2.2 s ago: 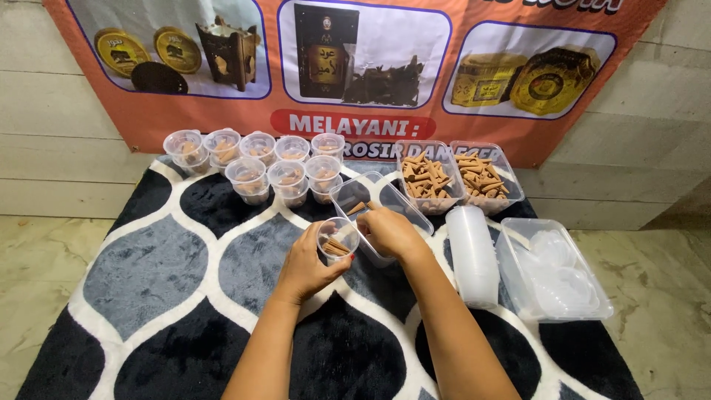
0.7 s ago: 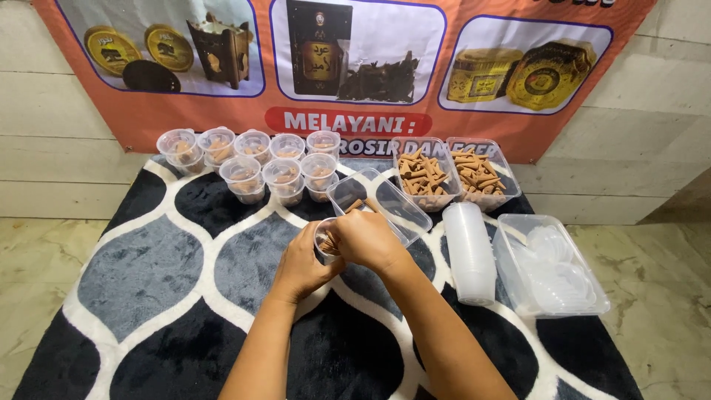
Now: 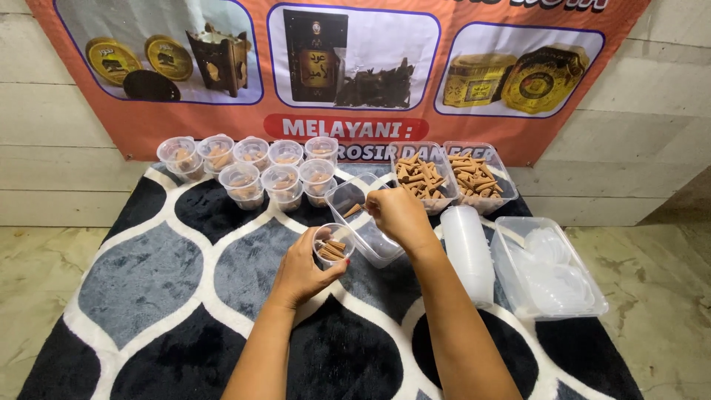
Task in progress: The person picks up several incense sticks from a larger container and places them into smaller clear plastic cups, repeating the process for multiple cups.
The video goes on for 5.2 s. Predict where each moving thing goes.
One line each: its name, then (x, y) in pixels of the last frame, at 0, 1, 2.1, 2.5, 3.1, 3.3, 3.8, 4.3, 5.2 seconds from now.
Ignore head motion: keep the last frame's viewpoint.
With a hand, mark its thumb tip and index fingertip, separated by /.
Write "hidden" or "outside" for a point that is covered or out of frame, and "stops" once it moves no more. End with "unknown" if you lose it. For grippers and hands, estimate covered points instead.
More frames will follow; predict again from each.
brown incense cone: (352, 210) hidden (343, 231) hidden hidden hidden hidden hidden hidden
right hand: (375, 214)/(372, 213) (365, 213)/(358, 210) (344, 236)/(352, 237) (337, 249)/(343, 253) (337, 251)/(340, 252) (407, 241)/(400, 238) (513, 260)/(507, 256) (514, 262)/(515, 262) (514, 253)/(513, 259)

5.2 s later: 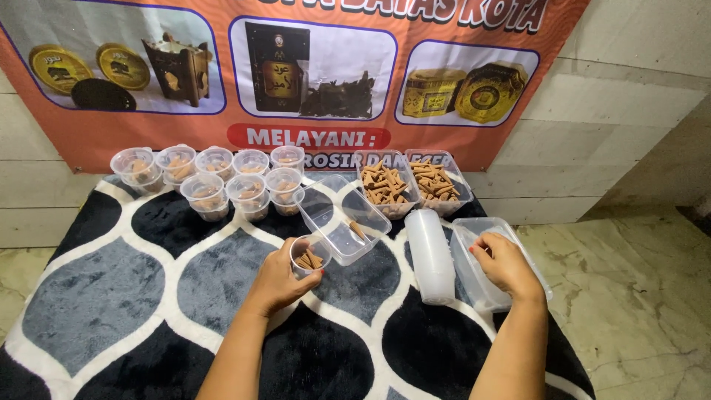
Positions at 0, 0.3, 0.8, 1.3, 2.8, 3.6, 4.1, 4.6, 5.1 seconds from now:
round clear plastic lid: hidden hidden (470, 238) (488, 233) (313, 254) (310, 250) (311, 248) stops
left hand: (325, 275)/(307, 248) (326, 276)/(308, 249) (325, 277)/(307, 250) (327, 285)/(314, 253) (330, 285)/(313, 242) (319, 276)/(316, 241) (307, 264)/(310, 236) stops
right hand: (475, 249)/(475, 255) (470, 247)/(474, 253) (461, 244)/(471, 254) (465, 239)/(476, 223) (314, 279)/(306, 260) (322, 271)/(306, 255) (318, 269)/(302, 252) (315, 268)/(300, 248) (319, 272)/(305, 242)

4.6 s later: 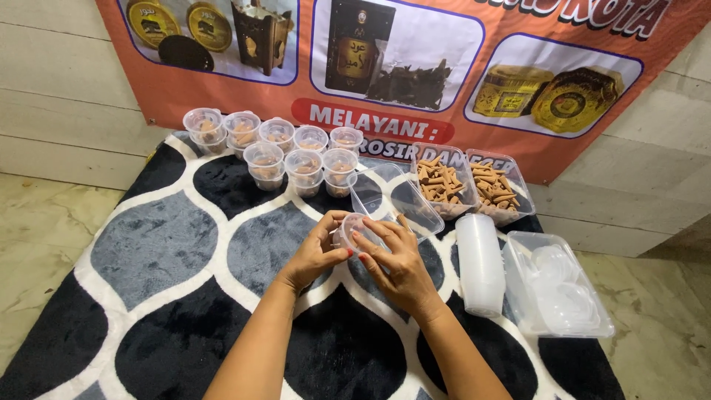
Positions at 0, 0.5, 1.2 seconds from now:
right hand: (363, 256)/(350, 233) (366, 261)/(357, 229) (378, 250)/(359, 237)

